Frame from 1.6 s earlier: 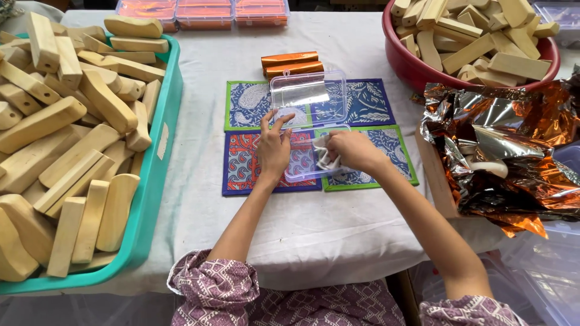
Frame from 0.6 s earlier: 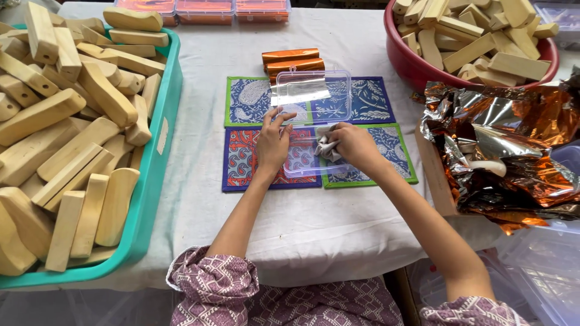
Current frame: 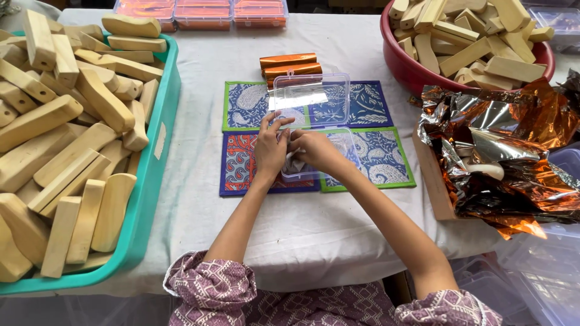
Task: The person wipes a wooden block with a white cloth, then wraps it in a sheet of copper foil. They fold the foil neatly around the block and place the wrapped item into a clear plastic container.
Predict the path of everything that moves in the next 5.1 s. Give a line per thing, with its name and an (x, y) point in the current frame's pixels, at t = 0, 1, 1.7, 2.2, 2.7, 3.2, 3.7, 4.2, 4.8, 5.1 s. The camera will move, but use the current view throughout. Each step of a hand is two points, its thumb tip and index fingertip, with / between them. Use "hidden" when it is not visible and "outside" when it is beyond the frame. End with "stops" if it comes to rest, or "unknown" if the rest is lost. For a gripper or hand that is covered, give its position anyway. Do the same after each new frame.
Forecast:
clear plastic hinged box: (315, 127) (316, 128) (317, 129) (315, 128) (310, 115) (312, 110) (311, 111) (307, 117) stops
white cloth: (295, 159) (293, 166) (331, 137) (445, 51) (441, 45) stops
wooden block in copper foil: (294, 72) (294, 72) (294, 72) (294, 72) (294, 72) (294, 72) (291, 69) (253, 32) (315, 99) (311, 97)
left hand: (288, 128)/(292, 119) (288, 129)/(292, 119) (289, 130)/(289, 112) (289, 130)/(282, 111) (257, 88)/(255, 84) (286, 68)/(285, 58) (286, 80)/(282, 69) (256, 50)/(238, 36) (309, 105)/(310, 93) (297, 103)/(309, 99)
right hand: (296, 157)/(288, 151) (298, 163)/(289, 163) (345, 140)/(337, 131) (392, 58)/(419, 32) (336, 98)/(342, 82) (342, 90)/(341, 78) (339, 93)/(339, 81) (328, 93)/(358, 69) (359, 90)/(317, 78) (348, 91)/(333, 72)

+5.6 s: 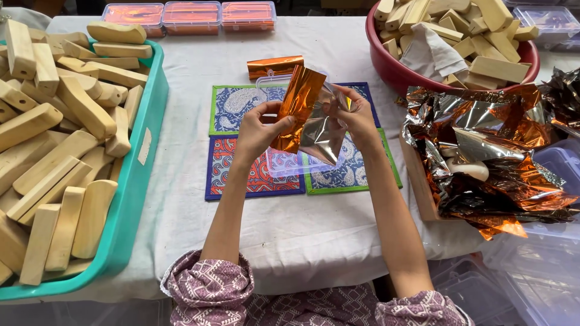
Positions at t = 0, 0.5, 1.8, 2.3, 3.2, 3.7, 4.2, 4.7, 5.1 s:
wooden block in copper foil: (300, 109) (292, 99) (286, 96) (301, 99) (319, 100) (314, 101) (311, 99) (301, 127) (297, 151)
left hand: (291, 120)/(284, 106) (288, 112)/(278, 100) (287, 116)/(265, 98) (298, 120)/(280, 100) (310, 122)/(301, 97) (308, 124)/(298, 103) (309, 124)/(294, 101) (275, 103)/(273, 97) (294, 146)/(290, 139)
right hand: (326, 109)/(331, 88) (353, 101)/(317, 86) (301, 111)/(299, 107) (302, 110)/(303, 108) (317, 102)/(317, 102) (324, 100)/(317, 99) (315, 99)/(314, 93) (302, 145)/(296, 116) (302, 159)/(293, 141)

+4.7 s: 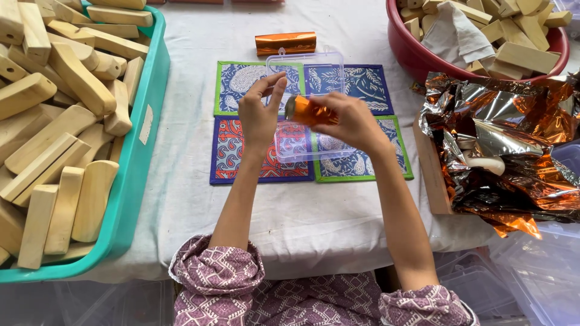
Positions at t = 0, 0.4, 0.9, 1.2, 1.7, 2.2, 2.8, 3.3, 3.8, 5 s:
clear plastic hinged box: (309, 109) (309, 109) (309, 109) (309, 109) (316, 104) (316, 103) (314, 100) (310, 94) (309, 95) (316, 99)
wooden block in copper foil: (314, 111) (308, 136) (316, 143) (317, 145) (316, 134) (314, 134) (311, 133) (308, 136) (308, 139) (315, 133)
wooden block in copper foil: (285, 43) (285, 43) (285, 43) (285, 43) (285, 43) (285, 43) (285, 43) (287, 46) (288, 51) (334, 75)
left hand: (288, 84)/(284, 76) (304, 131)/(300, 123) (303, 142)/(299, 136) (311, 148)/(299, 141) (301, 149)/(301, 130) (300, 147)/(297, 127) (294, 103)/(287, 87) (272, 55)/(266, 40) (278, 64)/(275, 53) (326, 95)/(313, 76)
right hand: (314, 130)/(309, 99) (312, 146)/(303, 126) (332, 147)/(327, 129) (334, 149)/(326, 134) (331, 140)/(327, 127) (329, 130)/(328, 120) (323, 140)/(321, 126) (321, 141)/(320, 129) (319, 144)/(317, 131) (332, 93)/(333, 80)

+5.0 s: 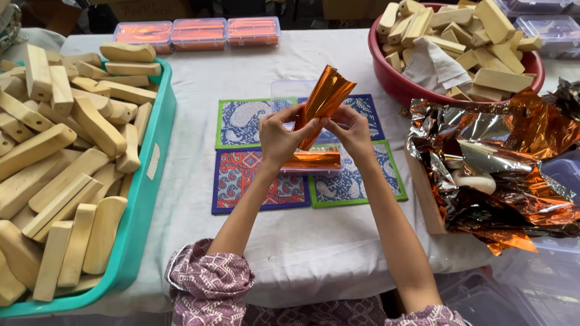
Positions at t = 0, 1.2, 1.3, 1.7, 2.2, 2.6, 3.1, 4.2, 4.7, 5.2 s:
clear plastic hinged box: (306, 132) (306, 132) (306, 132) (306, 132) (306, 132) (308, 126) (308, 138) (309, 146) stops
wooden block in copper foil: (322, 106) (307, 142) (308, 142) (308, 143) (310, 145) (313, 142) (310, 142) stops
left hand: (317, 123)/(305, 107) (297, 134)/(289, 118) (300, 140)/(293, 126) (298, 145)/(293, 140) (299, 146)/(295, 142) (296, 143)/(294, 139) (288, 141)/(284, 125) (288, 143)/(289, 118) (299, 182)/(288, 126) (300, 180)/(288, 127)
right hand: (322, 121)/(323, 109) (316, 141)/(313, 133) (316, 141)/(313, 133) (317, 142)/(315, 140) (322, 140)/(318, 139) (329, 128)/(353, 100) (362, 102)/(345, 115) (335, 131)/(323, 127) (330, 175)/(317, 135) (330, 180)/(314, 135)

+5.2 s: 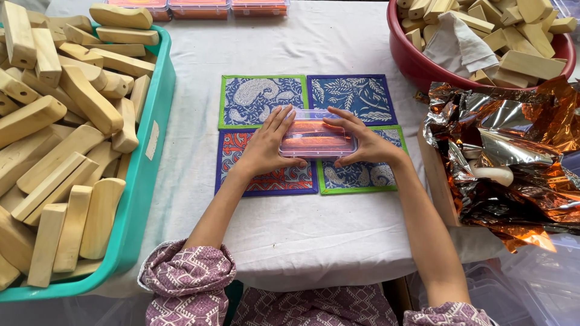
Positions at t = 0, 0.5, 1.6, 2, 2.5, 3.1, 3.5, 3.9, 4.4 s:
white cloth: (458, 46) (458, 46) (450, 29) (320, 123) (329, 128) (326, 136) (307, 134) (331, 136) (316, 143)
left hand: (305, 169)/(294, 112) (308, 168)/(296, 112) (284, 125)/(279, 102) (278, 120)/(281, 115) (297, 132)/(290, 133) (286, 122)/(277, 109) (273, 112)/(276, 107) (295, 128)/(274, 101) (287, 121)/(272, 105)
right hand: (337, 171)/(323, 122) (338, 169)/(325, 121) (470, 12)/outside (357, 93)/(351, 79) (347, 103)/(333, 88) (314, 137)/(312, 108) (283, 137)/(284, 108) (321, 137)/(326, 107) (300, 144)/(301, 118)

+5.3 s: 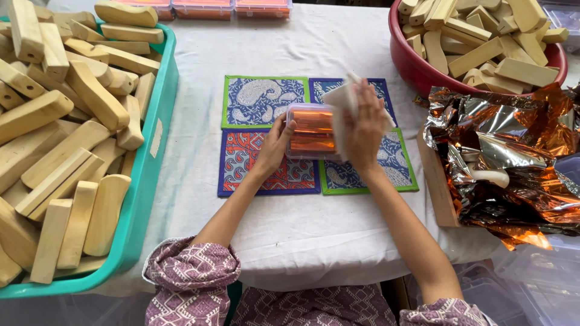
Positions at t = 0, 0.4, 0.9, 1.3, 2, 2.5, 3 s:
clear plastic hinged box: (322, 131) (321, 129) (332, 131) (319, 126) (316, 113) (318, 122) (308, 119)
white cloth: (353, 115) (308, 142) (365, 109) (351, 120) (404, 89) (457, 69) (456, 80)
wooden block in copper foil: (315, 121) (326, 115) (322, 128) (319, 138) (319, 127) (321, 134) (311, 130)
wooden block in copper foil: (314, 142) (315, 134) (316, 124) (316, 115) (315, 104) (318, 113) (307, 108)
left hand: (291, 124)/(292, 113) (271, 120)/(289, 117) (311, 144)/(299, 121) (295, 126)/(287, 113) (277, 116)/(285, 111) (281, 120)/(285, 110) (270, 115)/(277, 107)
right hand: (346, 108)/(359, 86) (286, 160)/(283, 127) (370, 106)/(374, 92) (357, 109)/(355, 101) (417, 79)/(439, 64) (443, 60)/(451, 71) (384, 87)/(375, 71)

